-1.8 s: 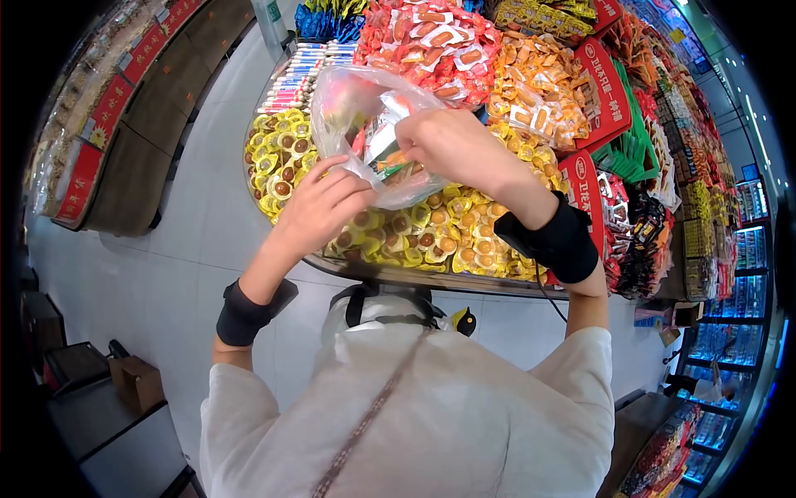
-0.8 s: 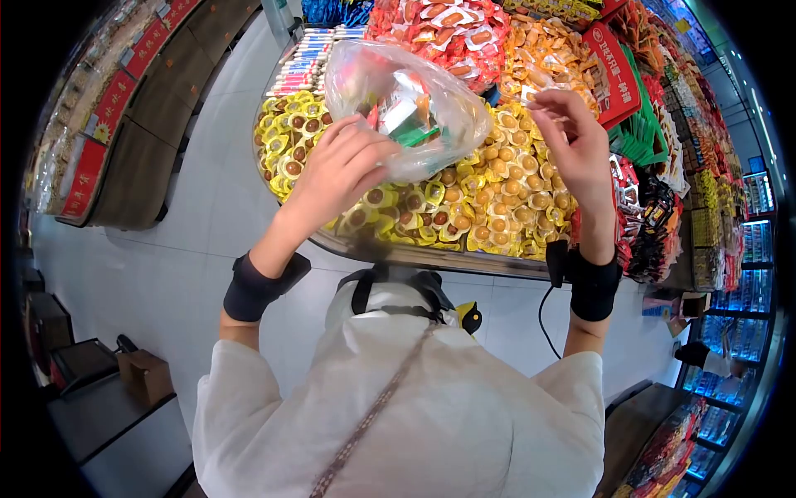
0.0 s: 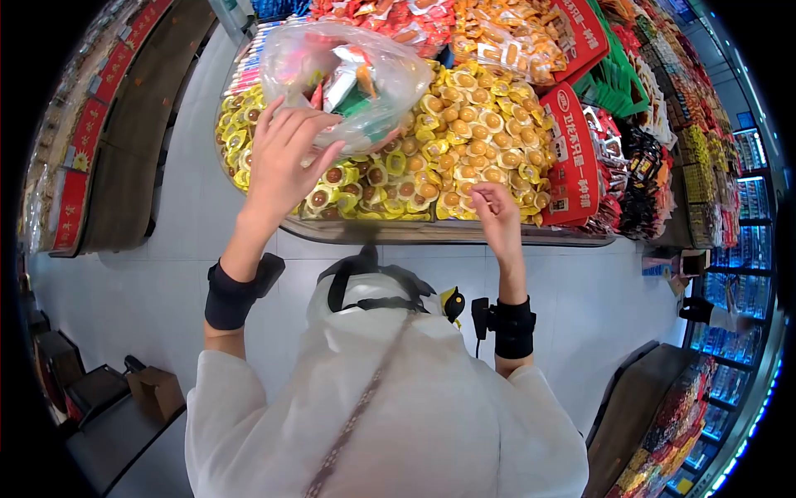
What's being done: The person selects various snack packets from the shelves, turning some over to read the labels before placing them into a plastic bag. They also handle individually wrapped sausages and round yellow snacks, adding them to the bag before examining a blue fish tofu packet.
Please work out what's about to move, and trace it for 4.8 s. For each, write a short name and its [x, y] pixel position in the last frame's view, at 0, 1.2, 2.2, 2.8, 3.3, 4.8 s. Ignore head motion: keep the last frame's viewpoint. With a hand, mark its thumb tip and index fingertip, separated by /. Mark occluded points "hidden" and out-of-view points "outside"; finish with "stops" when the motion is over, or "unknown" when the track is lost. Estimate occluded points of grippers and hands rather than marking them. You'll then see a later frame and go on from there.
left hand: [332, 138]/[337, 123] [338, 248]/[330, 247] [231, 280]/[226, 281] [168, 269]/[165, 271] [153, 186]/[151, 188] [210, 30]/[214, 28]
right hand: [475, 196]/[476, 191] [478, 251]/[475, 246] [328, 247]/[326, 243] [234, 230]/[237, 226] [209, 158]/[212, 150] [223, 8]/[227, 7]

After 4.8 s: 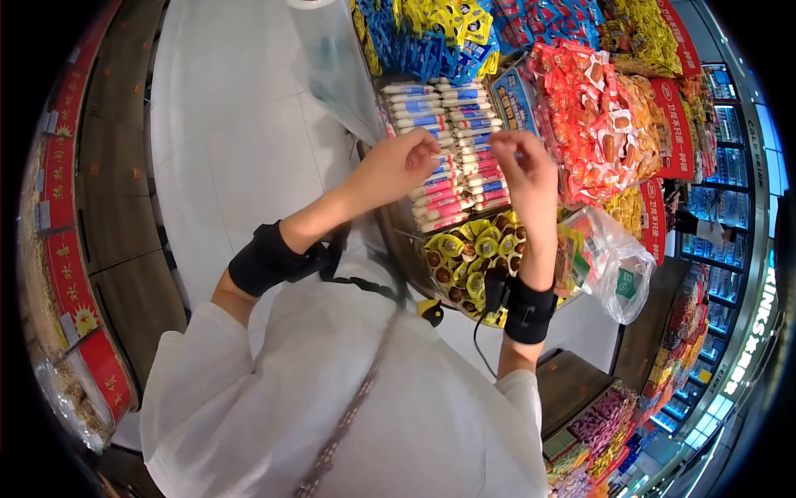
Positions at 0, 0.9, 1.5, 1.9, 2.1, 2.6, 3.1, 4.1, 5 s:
blue fish tofu packet: hidden [449, 54] [488, 167] [482, 238] [489, 243] [488, 246] [473, 235] [499, 257] [493, 278]
left hand: [437, 163]/[433, 153] [392, 158]/[393, 148] [445, 153]/[457, 142] [475, 232]/[481, 222] [483, 237]/[486, 228] [483, 240]/[486, 233] [493, 239]/[502, 247] [480, 269]/[491, 247] [495, 283]/[505, 266]
right hand: [498, 147]/[497, 140] [434, 56]/[442, 58] [531, 147]/[528, 145] [523, 224]/[518, 221] [531, 237]/[526, 235] [526, 239]/[525, 245] [523, 241]/[523, 224] [549, 255]/[541, 265] [532, 286]/[531, 289]

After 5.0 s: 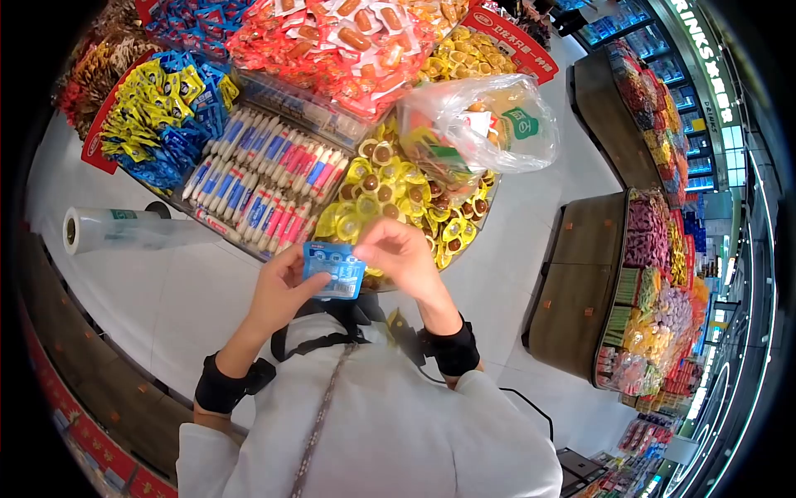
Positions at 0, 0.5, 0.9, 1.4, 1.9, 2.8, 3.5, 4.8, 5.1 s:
blue fish tofu packet: [333, 270] [452, 147] [527, 132] [479, 134] stops
blue and red fish tofu packet: hidden hidden hidden hidden hidden hidden hidden [206, 17] outside
left hand: [327, 278]/[326, 254] [442, 159]/[436, 131] [512, 123]/[523, 115] [473, 130]/[476, 127] [485, 132]/[493, 129] [371, 231]/[365, 217] [275, 199]/[278, 184] [195, 195]/[198, 179] [191, 198]/[194, 183]
right hand: [357, 251]/[364, 252] [536, 178]/[549, 157] [528, 193]/[527, 185] [528, 194]/[527, 182] [526, 187]/[530, 184] [450, 242]/[448, 231] [344, 226]/[344, 214] [210, 21]/[213, 19] [194, 7]/[205, 3]

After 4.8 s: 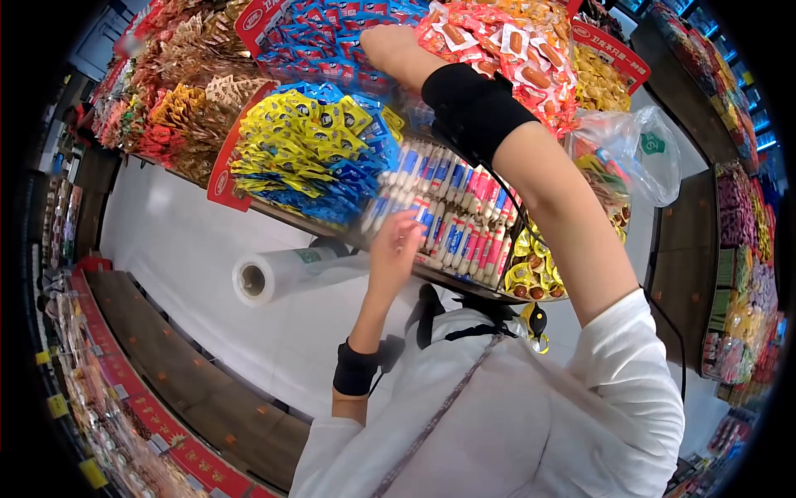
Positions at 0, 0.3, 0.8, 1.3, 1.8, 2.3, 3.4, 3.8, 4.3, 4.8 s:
blue and red fish tofu packet: [364, 45] [360, 24] [484, 194] [560, 248] [580, 254] [575, 245] [594, 253] [595, 261] [597, 267] [597, 269]
left hand: [417, 230]/[415, 213] [416, 233]/[413, 217] [425, 219]/[436, 203] [536, 255]/[532, 246] [560, 261]/[554, 252] [549, 242]/[547, 234] [569, 270]/[568, 239] [569, 276]/[569, 244] [576, 284]/[575, 252] [577, 290]/[578, 257]
right hand: [373, 50]/[371, 47] [358, 33]/[369, 29] [517, 159]/[521, 162] [592, 227]/[586, 234] [610, 231]/[603, 236] [622, 233]/[609, 223] [627, 239]/[620, 245] [631, 246]/[621, 250] [630, 251]/[620, 255] [629, 253]/[618, 257]

